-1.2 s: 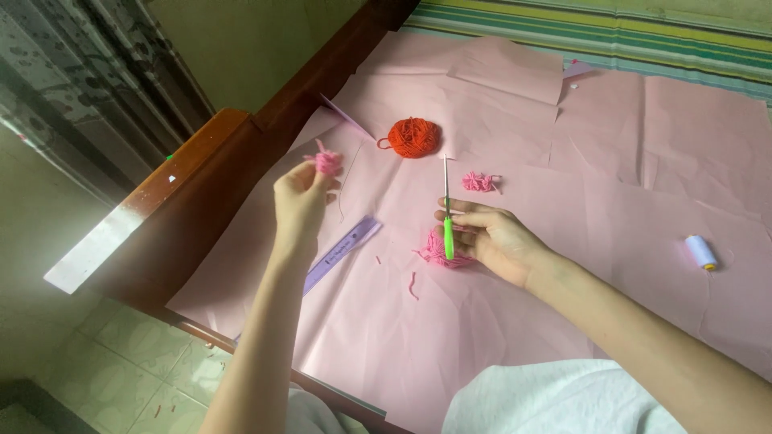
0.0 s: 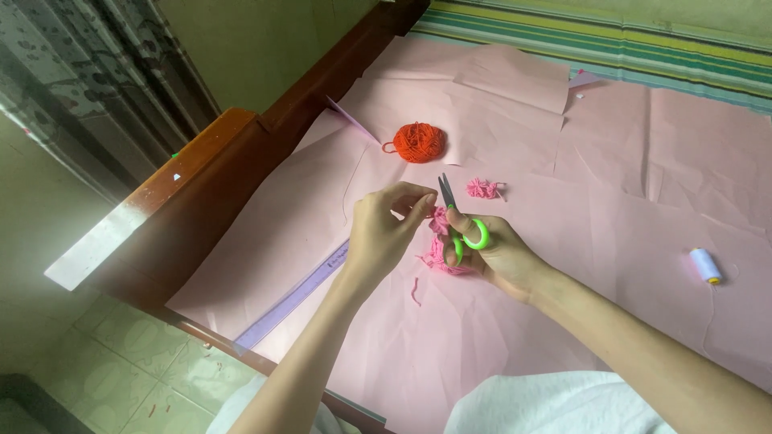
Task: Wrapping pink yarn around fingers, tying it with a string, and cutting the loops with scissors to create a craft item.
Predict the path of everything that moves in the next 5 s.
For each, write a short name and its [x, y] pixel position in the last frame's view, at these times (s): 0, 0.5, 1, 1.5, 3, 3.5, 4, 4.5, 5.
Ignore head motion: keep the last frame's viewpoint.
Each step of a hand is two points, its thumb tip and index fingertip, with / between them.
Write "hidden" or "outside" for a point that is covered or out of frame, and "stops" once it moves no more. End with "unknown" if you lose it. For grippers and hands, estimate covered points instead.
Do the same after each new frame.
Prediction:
green-handled scissors: [457, 219] [467, 211] [465, 212] [446, 222] [444, 227] [443, 231] stops
small tied pink yarn bundle: [440, 221] [453, 205] [453, 207] [399, 185] [399, 189] [405, 189] stops
left hand: [433, 197]/[435, 193] [433, 193]/[432, 194] [450, 206]/[447, 207] [395, 178]/[404, 186] [401, 183]/[403, 189] [407, 184]/[408, 187] stops
right hand: [446, 212]/[442, 233] [452, 214]/[450, 223] [448, 221]/[449, 223] [440, 229]/[433, 237] [429, 240]/[433, 247] [427, 233]/[435, 253] [428, 235]/[439, 252] [427, 237]/[437, 255] [419, 249]/[427, 252]

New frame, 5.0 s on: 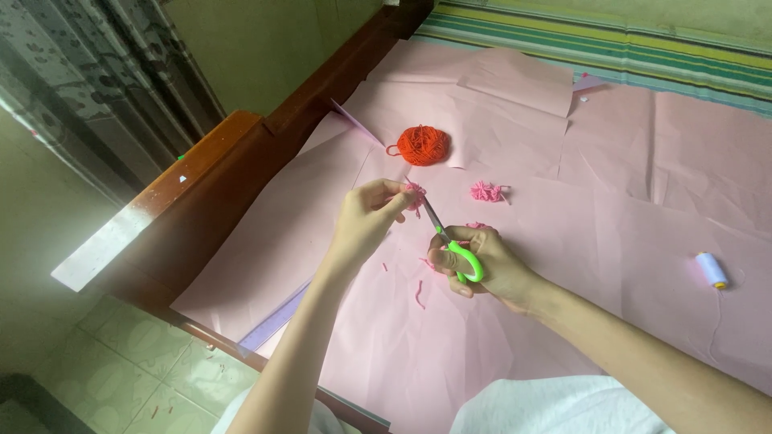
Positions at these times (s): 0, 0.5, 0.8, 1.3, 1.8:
right hand: [426, 253]/[434, 256] [431, 247]/[441, 257] [432, 241]/[438, 258] [432, 239]/[440, 265] [434, 232]/[445, 263]

